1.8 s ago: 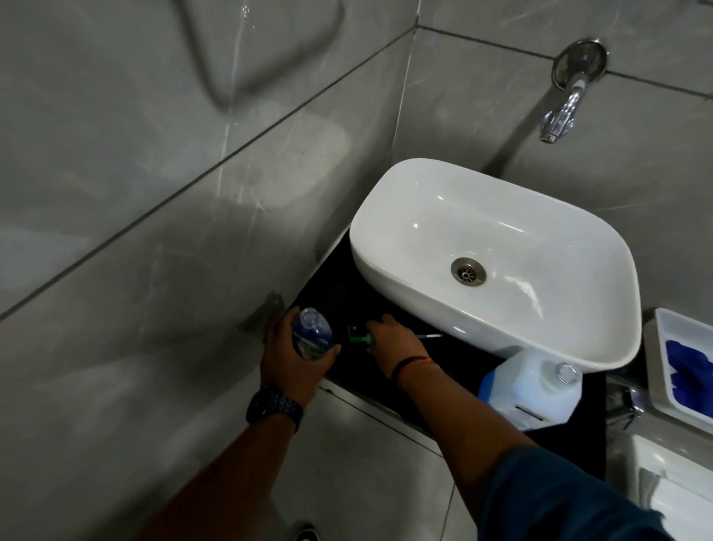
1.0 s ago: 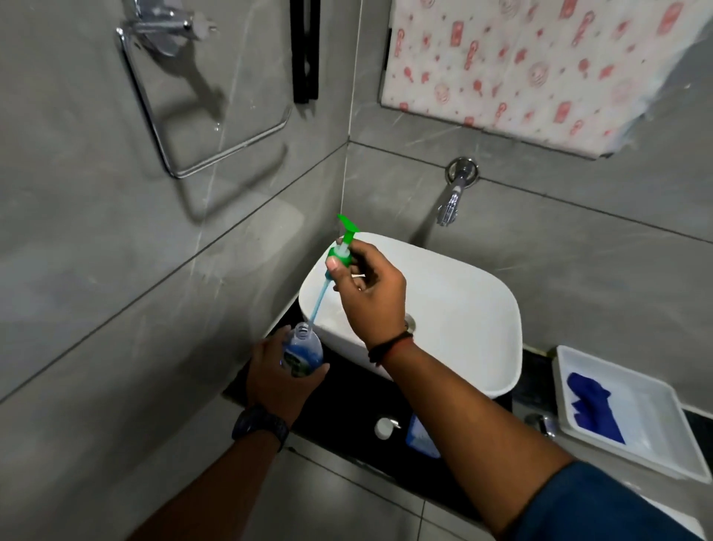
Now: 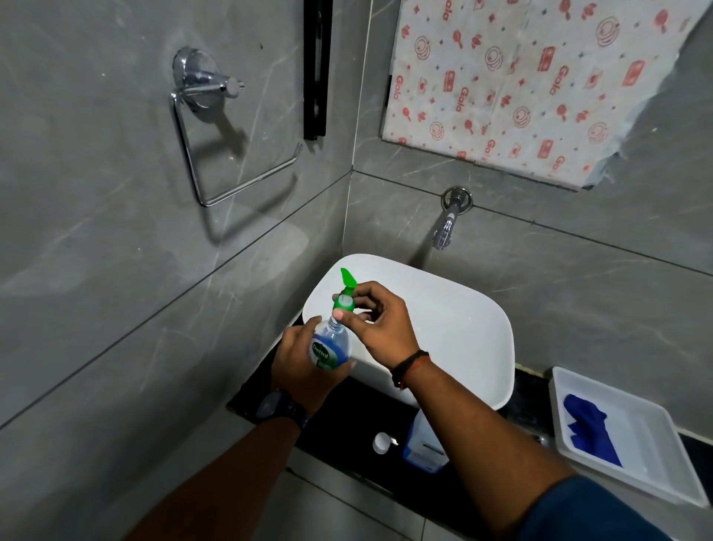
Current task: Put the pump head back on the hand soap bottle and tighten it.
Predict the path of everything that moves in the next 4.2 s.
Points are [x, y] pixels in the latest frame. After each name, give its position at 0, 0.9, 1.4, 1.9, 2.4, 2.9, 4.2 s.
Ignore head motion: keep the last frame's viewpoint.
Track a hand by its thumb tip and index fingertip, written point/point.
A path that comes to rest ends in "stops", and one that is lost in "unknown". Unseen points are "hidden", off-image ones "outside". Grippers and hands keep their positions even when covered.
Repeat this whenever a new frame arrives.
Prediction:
clear hand soap bottle with blue liquid: [329, 346] [335, 349] [333, 349] [335, 350] [338, 348] [334, 350] [279, 379]
green pump head: [346, 294] [341, 311] [343, 312] [343, 311] [348, 309] [342, 312] [276, 360]
left hand: [355, 367]/[323, 323] [347, 365]/[329, 323] [348, 369]/[327, 324] [349, 369]/[331, 324] [353, 367]/[334, 323] [360, 367]/[327, 331] [307, 393]/[272, 362]
right hand: [332, 312]/[346, 299] [325, 331]/[361, 295] [329, 325]/[368, 284] [332, 326]/[353, 290] [332, 322]/[352, 295] [338, 300]/[337, 296] [303, 417]/[312, 389]

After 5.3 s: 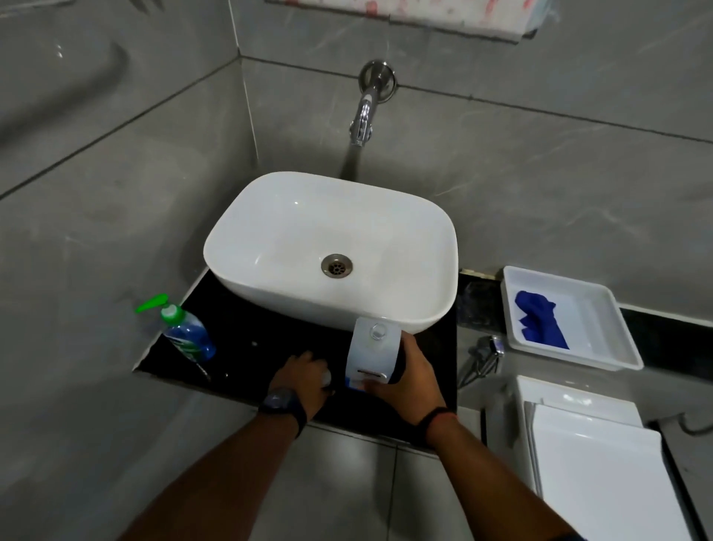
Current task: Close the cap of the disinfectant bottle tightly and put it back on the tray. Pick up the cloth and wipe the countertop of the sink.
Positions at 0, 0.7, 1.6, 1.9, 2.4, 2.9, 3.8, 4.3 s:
white bottle cap: [325, 379] hidden [394, 311] [391, 309] [393, 306] [431, 248] [629, 255] [616, 271]
white and blue disinfectant bottle: [372, 354] [374, 353] [385, 351] [383, 355] [389, 353] [416, 299] [606, 274] [597, 285]
left hand: [328, 389]/[322, 378] [390, 323]/[377, 300] [359, 308]/[359, 287] [406, 328]/[398, 290] [401, 324]/[405, 298] [407, 357]/[397, 292] [551, 289]/[529, 257] [538, 302]/[519, 263]
right hand: [358, 386]/[382, 333] [356, 375]/[383, 323] [369, 375]/[397, 322] [366, 374]/[393, 318] [376, 377]/[397, 315] [411, 328]/[427, 273] [592, 275]/[630, 262] [584, 288]/[617, 279]

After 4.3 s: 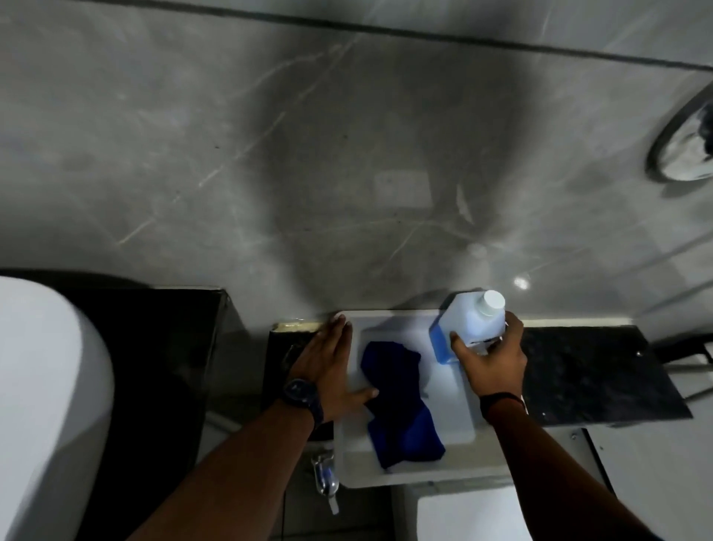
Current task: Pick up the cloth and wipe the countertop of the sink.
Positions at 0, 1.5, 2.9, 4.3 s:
white bottle cap: [491, 302] [468, 355] stops
white and blue disinfectant bottle: [467, 327] [436, 384] stops
blue cloth: [399, 404] outside outside outside
right hand: [449, 338]/[495, 311] outside outside outside

